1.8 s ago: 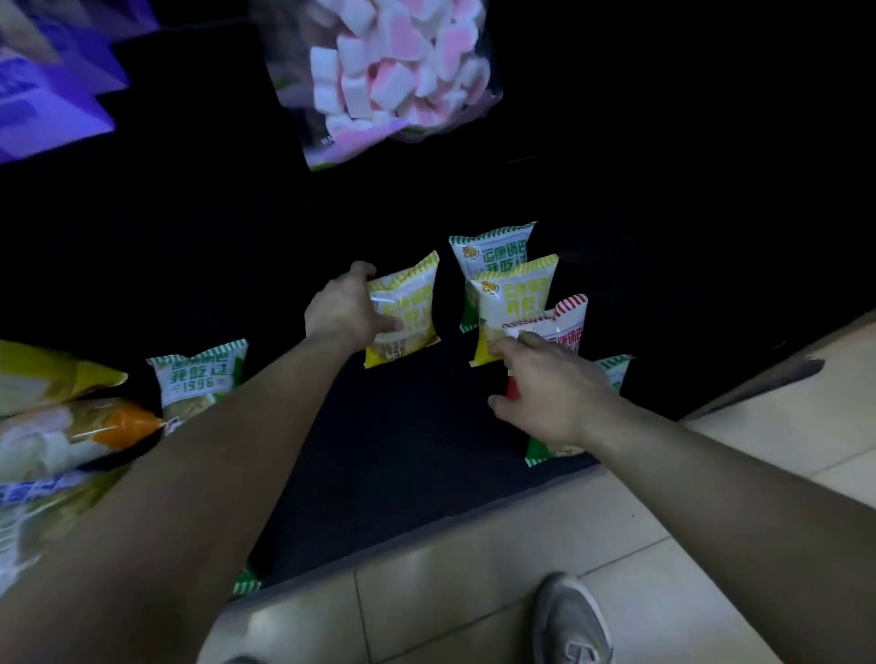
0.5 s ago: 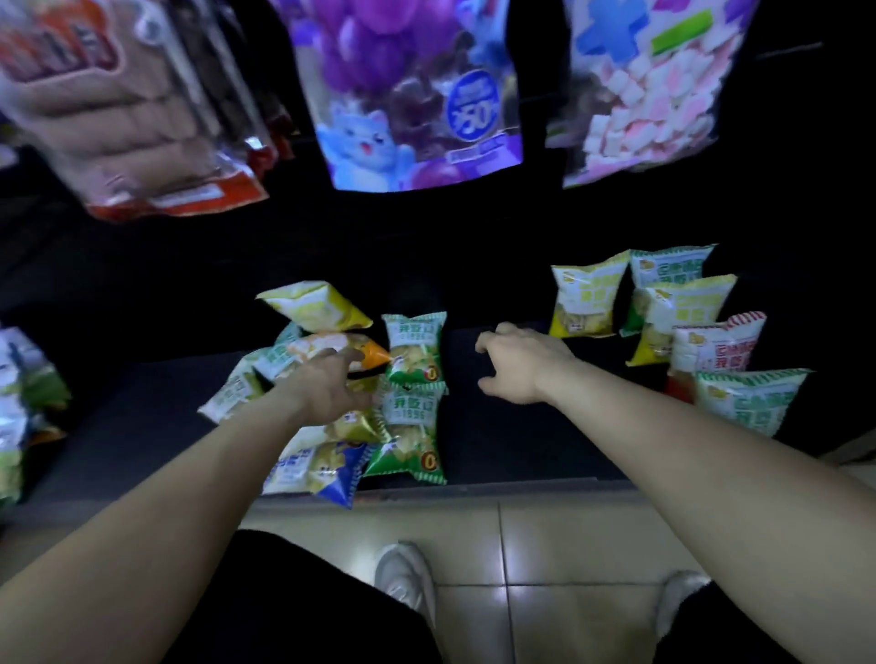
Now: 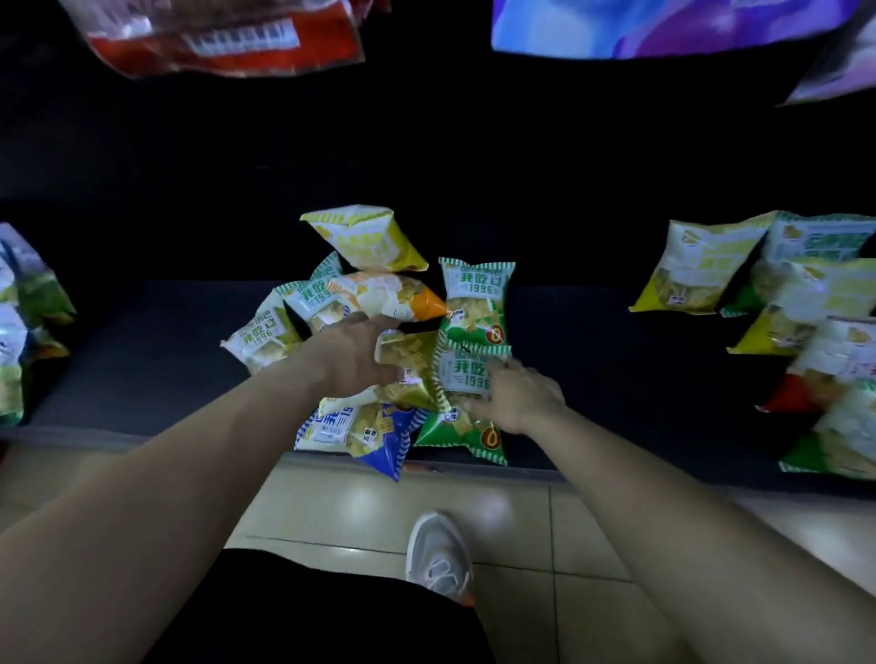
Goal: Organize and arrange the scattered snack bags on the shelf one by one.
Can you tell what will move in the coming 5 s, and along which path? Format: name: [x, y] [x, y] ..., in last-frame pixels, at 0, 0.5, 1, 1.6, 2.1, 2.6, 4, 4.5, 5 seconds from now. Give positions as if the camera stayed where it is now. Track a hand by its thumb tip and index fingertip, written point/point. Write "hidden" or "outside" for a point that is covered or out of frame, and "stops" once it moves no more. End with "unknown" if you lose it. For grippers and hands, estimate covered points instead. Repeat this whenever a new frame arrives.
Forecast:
green and white snack bag: [463, 401] [470, 390] [562, 350] [730, 375] [722, 340] [722, 315] [715, 304] stops
olive and white snack bag: [404, 370] [404, 370] [404, 370] [404, 370] [404, 370] [404, 370] [404, 370] [427, 389] [452, 390]
left hand: [403, 370]/[394, 314] [412, 369]/[402, 320] [481, 358]/[467, 291] [743, 398]/[683, 283] [728, 355]/[717, 279] [723, 325]/[709, 266] [436, 339]/[414, 285] [400, 330]/[384, 292] [405, 336]/[393, 298]
right hand: [460, 402]/[490, 370] [459, 420]/[486, 383] [566, 393]/[584, 304] [771, 403]/[781, 306] outside [850, 385]/[851, 357] [514, 337]/[526, 313] [427, 402]/[420, 352] [452, 414]/[453, 356]

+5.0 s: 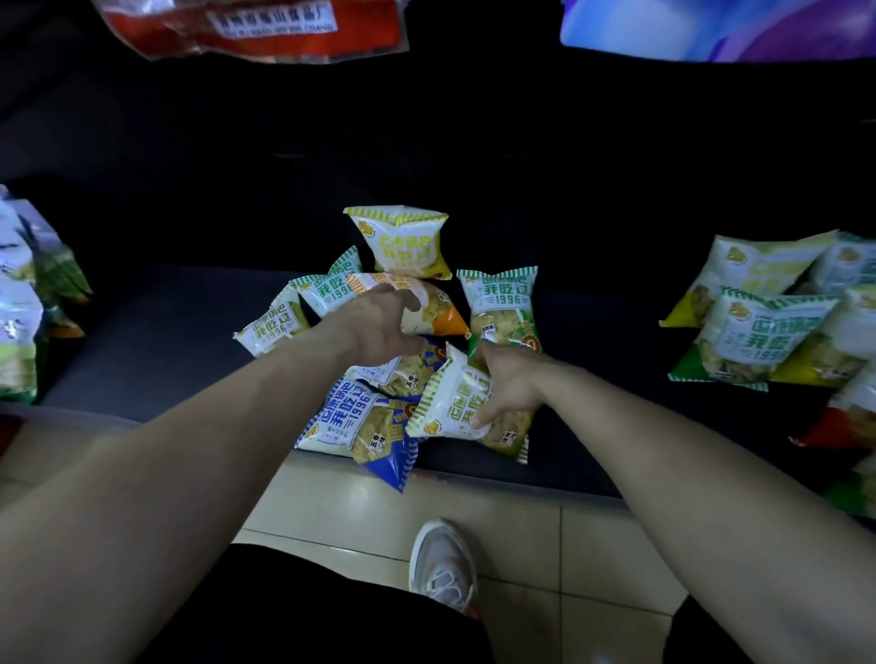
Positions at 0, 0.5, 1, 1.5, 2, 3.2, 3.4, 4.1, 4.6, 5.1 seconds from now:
olive and white snack bag: [472, 404] [615, 351] [804, 386] [793, 400] [797, 399] [787, 397] stops
green and white snack bag: [500, 309] [500, 309] [500, 309] [500, 309] [500, 309] [500, 309] [500, 309] [498, 316] [534, 317] [757, 354]
left hand: [425, 343]/[414, 301] [573, 378]/[545, 291] [791, 412]/[726, 306] [787, 418]/[743, 333] [774, 402]/[774, 333] [533, 350]/[515, 301] [472, 341]/[460, 292] [437, 329]/[419, 294] [473, 324]/[458, 279] [770, 395]/[731, 323]
right hand: [470, 427]/[473, 365] [607, 384]/[615, 305] outside outside outside [667, 353]/[673, 313] [542, 345]/[557, 316] [498, 332]/[527, 324] [553, 354]/[566, 315] [810, 428]/[840, 329]

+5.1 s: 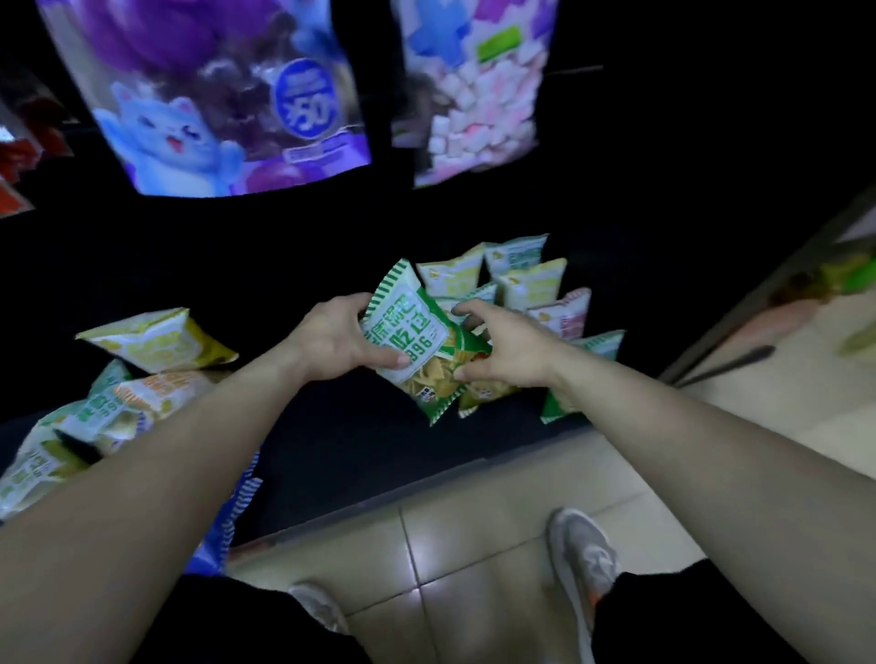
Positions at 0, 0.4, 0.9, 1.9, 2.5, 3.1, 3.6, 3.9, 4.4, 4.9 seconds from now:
green and white snack bag: [418, 340] [488, 382] [529, 399] [498, 400] stops
blue and white snack bag: [219, 537] [219, 537] [219, 537] [219, 537] [219, 537] [180, 536] [219, 527] [256, 454] [351, 377] [360, 330]
left hand: [410, 363]/[392, 325] [491, 400]/[461, 336] [521, 409]/[500, 362] [359, 416]/[329, 354] [156, 519]/[123, 479] [133, 521]/[109, 490] [154, 512]/[126, 473] [214, 487]/[199, 445] [333, 393]/[305, 350] [351, 337]/[335, 297]
right hand: [451, 374]/[454, 309] [587, 367]/[587, 326] [630, 379]/[628, 350] [449, 361]/[451, 311] [238, 509]/[244, 471] [176, 552]/[217, 493] [226, 547]/[231, 481] [279, 493]/[283, 424] [398, 386]/[403, 328] [447, 340]/[447, 293]

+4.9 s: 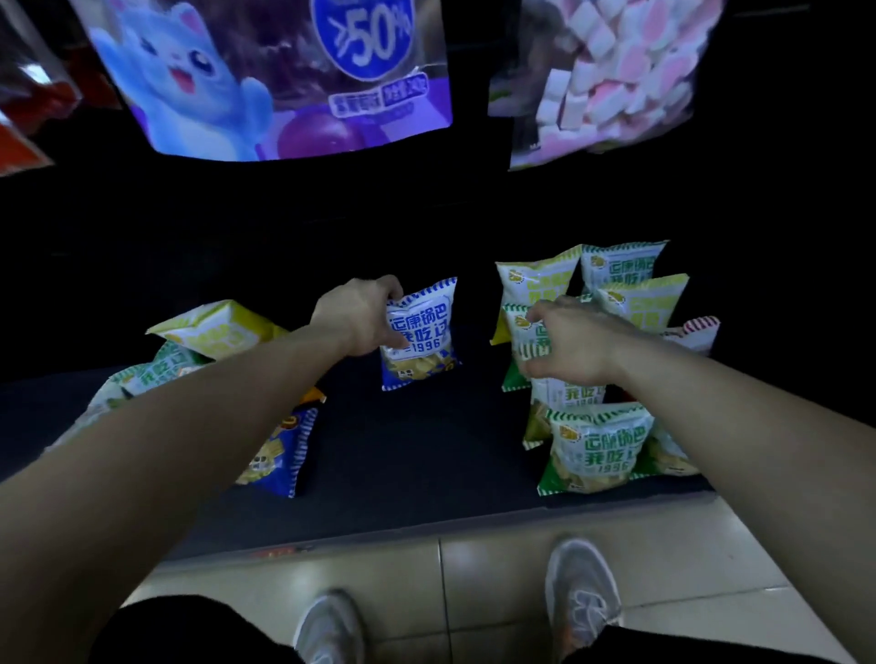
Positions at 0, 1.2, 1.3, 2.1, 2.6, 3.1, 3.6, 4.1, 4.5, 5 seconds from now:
blue and white snack bag: [419, 334] [437, 295] stops
orange and white snack bag: [309, 396] [309, 396] [309, 396] [233, 387] [240, 393] [294, 398] [334, 382] [396, 371] [437, 388] [457, 360]
left hand: [407, 341]/[396, 293] [388, 339]/[372, 290] [332, 372]/[316, 320] [137, 459]/[113, 418] [160, 451]/[141, 416] [178, 442]/[161, 408] [211, 422]/[193, 384] [360, 372]/[350, 326] [435, 391]/[426, 356] [462, 361]/[443, 312]
right hand: [520, 365]/[527, 305] [446, 377]/[453, 324] [413, 387]/[418, 331] [222, 406]/[225, 363] [214, 432]/[225, 355] [256, 435]/[273, 364] [290, 417]/[330, 361] [344, 437]/[401, 331] [411, 432]/[443, 299] [558, 359]/[579, 290]

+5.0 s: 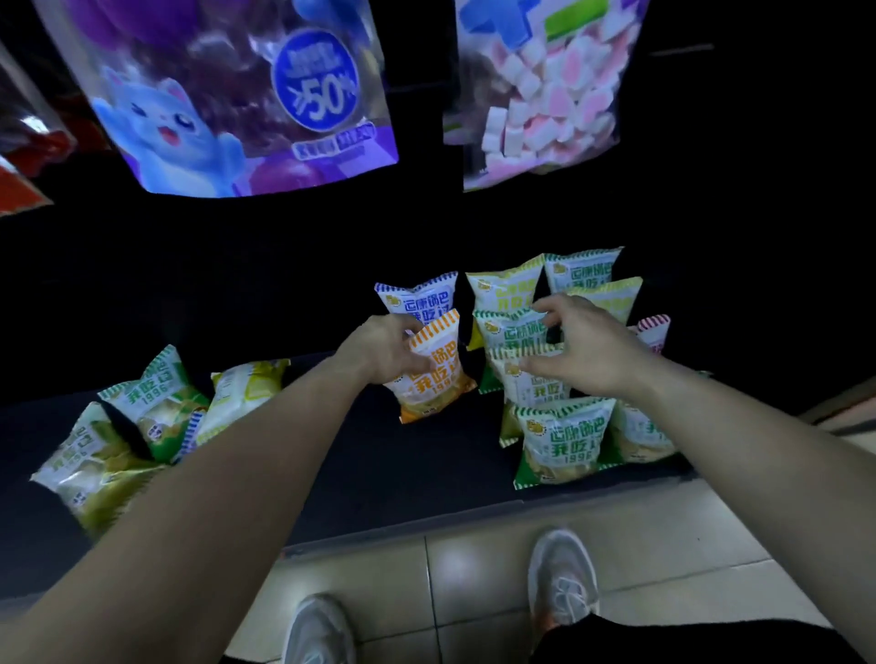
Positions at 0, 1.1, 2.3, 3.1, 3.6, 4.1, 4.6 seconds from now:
orange and white snack bag: [431, 366] [429, 340] stops
blue and white snack bag: [192, 433] [192, 433] [209, 475] [229, 454] [341, 428] [420, 401] [447, 404]
left hand: [435, 366]/[416, 321] [373, 351]/[358, 311] [145, 509]/[134, 466] [175, 456]/[168, 409] [346, 431]/[326, 370] [418, 405]/[398, 346] [444, 402]/[438, 353]
right hand: [517, 358]/[535, 296] [441, 357]/[453, 294] [218, 509]/[258, 444] [253, 499]/[272, 396] [365, 496]/[387, 336] [505, 394]/[518, 330] [509, 395]/[517, 347]

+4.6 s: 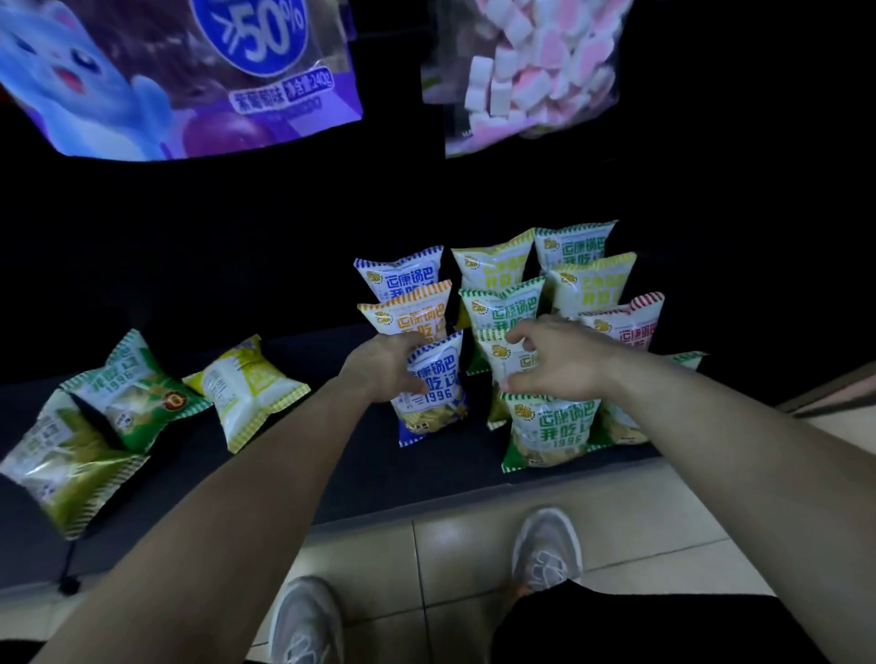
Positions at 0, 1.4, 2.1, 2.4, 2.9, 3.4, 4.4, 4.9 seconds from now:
blue and white snack bag: [431, 389] [423, 408] stops
yellow and white snack bag: [246, 392] [246, 392] [257, 402] [255, 412] [291, 427] [315, 354] [328, 338] [352, 377]
left hand: [428, 386]/[423, 335] [106, 476]/[97, 419] [110, 474]/[104, 428] [127, 457]/[118, 393] [235, 475]/[218, 353] [313, 358]/[261, 330] [282, 337]/[262, 319] [327, 433]/[324, 323]
right hand: [496, 381]/[505, 329] [232, 441]/[249, 389] [236, 428]/[281, 373] [237, 455]/[268, 363] [286, 526]/[309, 337] [315, 439]/[340, 301] [359, 385]/[366, 299] [342, 405]/[341, 324]

